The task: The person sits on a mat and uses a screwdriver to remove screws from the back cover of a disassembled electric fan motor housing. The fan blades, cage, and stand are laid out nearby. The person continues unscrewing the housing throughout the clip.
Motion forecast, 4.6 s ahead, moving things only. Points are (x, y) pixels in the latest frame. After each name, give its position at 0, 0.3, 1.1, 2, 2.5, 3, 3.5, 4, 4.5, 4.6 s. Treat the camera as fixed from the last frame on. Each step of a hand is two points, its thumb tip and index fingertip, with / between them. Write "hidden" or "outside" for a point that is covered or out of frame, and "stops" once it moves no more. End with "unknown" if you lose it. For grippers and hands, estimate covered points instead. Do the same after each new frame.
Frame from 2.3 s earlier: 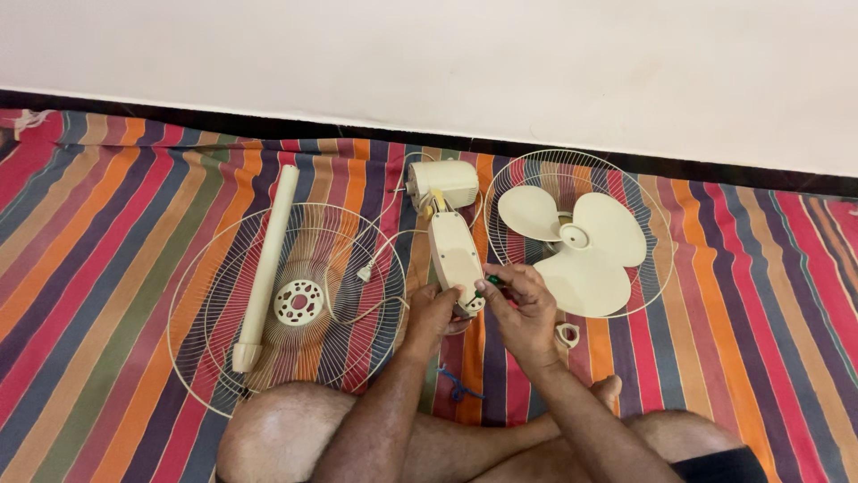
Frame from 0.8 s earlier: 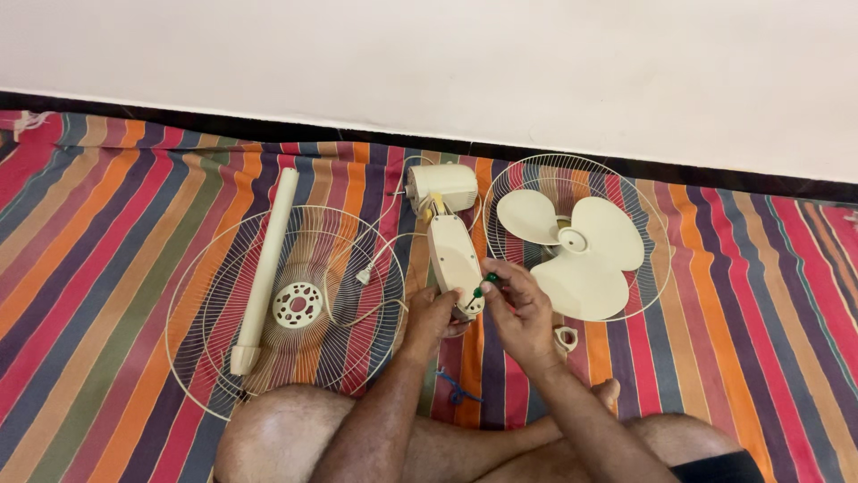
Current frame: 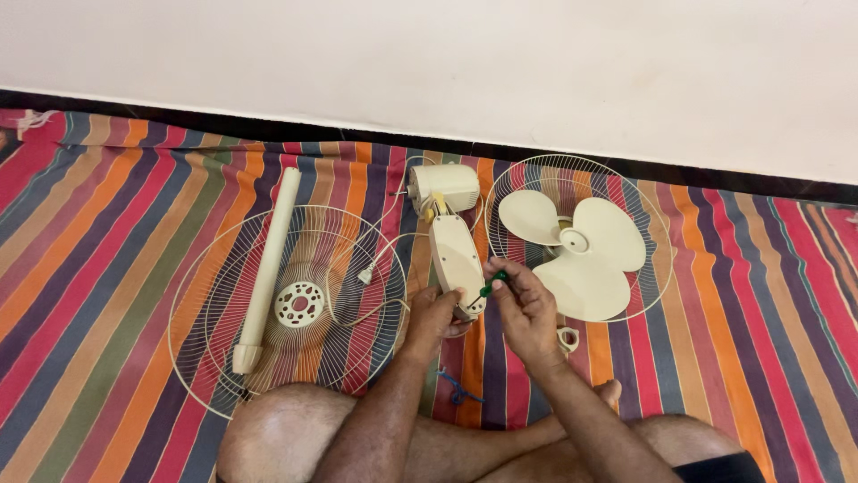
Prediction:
green-handled screwdriver: (488, 288) (487, 290) (500, 298) (480, 307) (479, 307) (474, 310) (475, 309) (479, 308) hidden hidden
right hand: (495, 283)/(493, 261) (490, 286)/(490, 263) (482, 299)/(481, 295) (475, 313)/(474, 305) (472, 313)/(473, 305) (475, 310)/(473, 303) (475, 310)/(474, 304) (475, 310)/(475, 302) stops

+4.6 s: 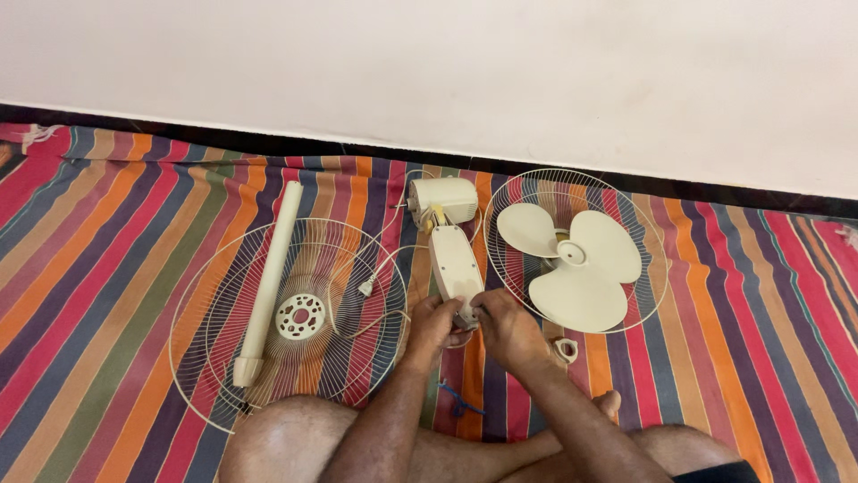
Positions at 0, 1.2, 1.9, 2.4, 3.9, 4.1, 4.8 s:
green-handled screwdriver: hidden hidden (556, 254) (516, 293) (501, 295) stops
right hand: (479, 314)/(477, 304) (502, 331)/(500, 327) (550, 267)/(541, 249) (516, 285)/(503, 265) (507, 288)/(507, 271) stops

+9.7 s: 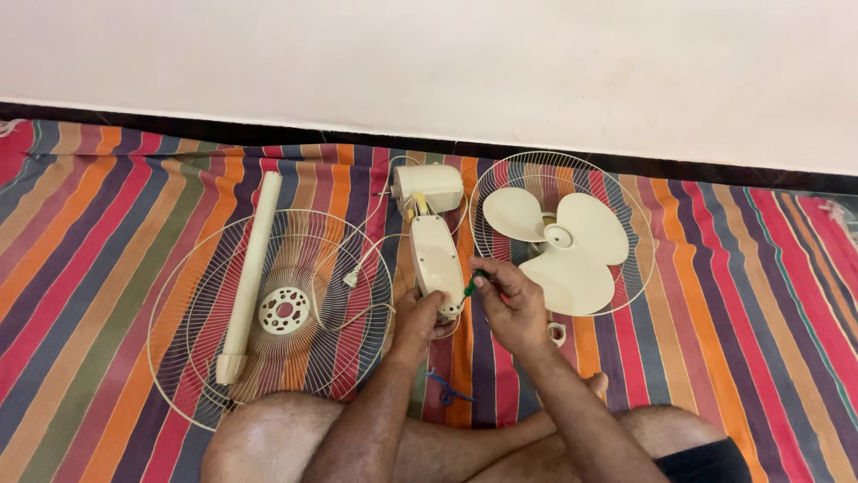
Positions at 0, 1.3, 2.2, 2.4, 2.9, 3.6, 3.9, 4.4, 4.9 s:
right hand: (477, 280)/(472, 262) (473, 286)/(469, 266) (469, 287)/(466, 255) (466, 288)/(465, 258) (486, 278)/(488, 253) (489, 274)/(493, 253) (487, 275)/(490, 253) (483, 277)/(484, 255) (478, 280)/(474, 254)

